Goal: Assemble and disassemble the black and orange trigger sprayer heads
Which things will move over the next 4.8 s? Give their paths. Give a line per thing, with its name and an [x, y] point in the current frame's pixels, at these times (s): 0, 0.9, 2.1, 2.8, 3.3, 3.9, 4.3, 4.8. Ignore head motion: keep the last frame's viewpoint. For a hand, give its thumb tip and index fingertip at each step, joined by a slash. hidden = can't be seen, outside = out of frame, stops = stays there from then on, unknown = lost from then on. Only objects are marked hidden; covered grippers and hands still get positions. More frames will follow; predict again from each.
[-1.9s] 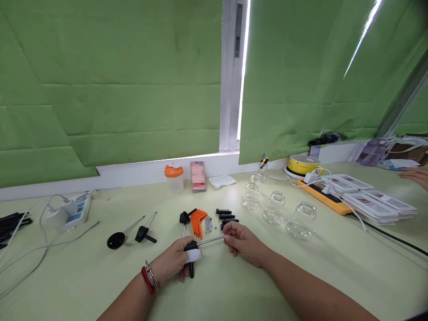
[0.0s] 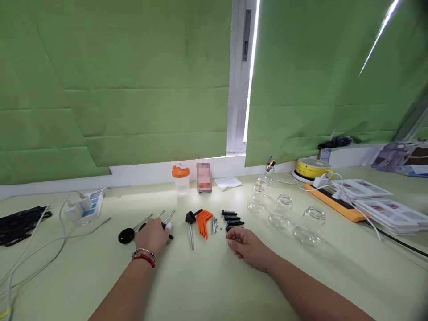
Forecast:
black sprayer head with metal tube: [191, 218] [187, 229] [189, 251] [198, 248] [198, 244] stops
left hand: [169, 221]/[163, 228] [177, 241]/[189, 242] [191, 258]/[190, 252] [208, 263]/[206, 251] [208, 248]/[206, 248] stops
right hand: [228, 242]/[230, 241] [225, 231]/[224, 233] [220, 213]/[218, 217] [225, 235]/[225, 239] [231, 235]/[232, 234] stops

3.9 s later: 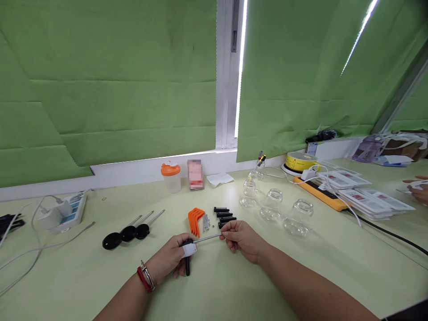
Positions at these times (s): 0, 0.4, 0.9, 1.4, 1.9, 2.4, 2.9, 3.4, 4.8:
right hand: [222, 233]/[223, 231] [222, 234]/[223, 232] [222, 233]/[223, 233] [221, 235]/[223, 232] [222, 235]/[222, 232] [222, 234]/[222, 232] [222, 234]/[222, 235] [221, 234]/[225, 239] [219, 232]/[224, 238]

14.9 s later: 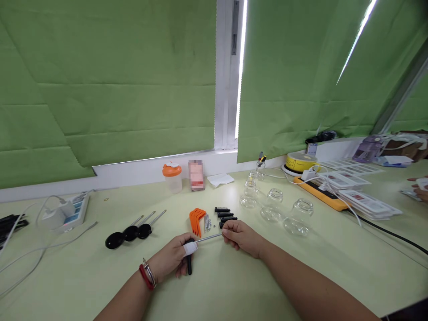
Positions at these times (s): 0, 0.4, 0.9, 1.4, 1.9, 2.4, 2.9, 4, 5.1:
black sprayer head with metal tube: [191, 243] [191, 243] [191, 243] [191, 243] [190, 243] [190, 243] [190, 244] [159, 225] [161, 226]
left hand: [200, 244]/[199, 248] [200, 243]/[199, 248] [200, 244]/[199, 248] [200, 243]/[198, 249] [200, 243]/[199, 248] [200, 244]/[200, 248] [200, 244]/[199, 248] [164, 223]/[160, 223] [165, 223]/[158, 221]

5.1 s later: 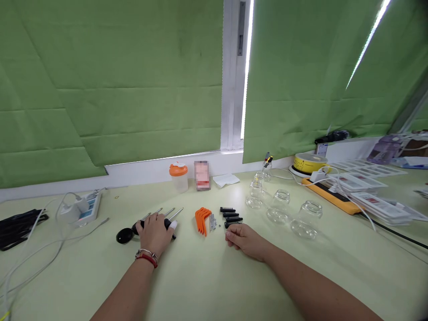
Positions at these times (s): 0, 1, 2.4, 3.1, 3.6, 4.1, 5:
black plastic piston tube: [228, 225] [231, 226] [201, 250] [200, 250] [201, 249] [202, 245] [207, 245]
small metal spring: hidden hidden [229, 223] [231, 226] [230, 235] [230, 238] [230, 242]
left hand: [172, 221]/[166, 219] [200, 242]/[202, 217] [208, 250]/[207, 253] [207, 251]/[206, 252] [208, 255]/[206, 254] [210, 250]/[210, 250] [213, 250]/[213, 250]
right hand: [226, 232]/[230, 242] [237, 231]/[234, 229] [239, 225]/[233, 225] [237, 229]/[234, 228] [238, 236]/[236, 237] [238, 237]/[234, 238] [232, 242]/[230, 246]

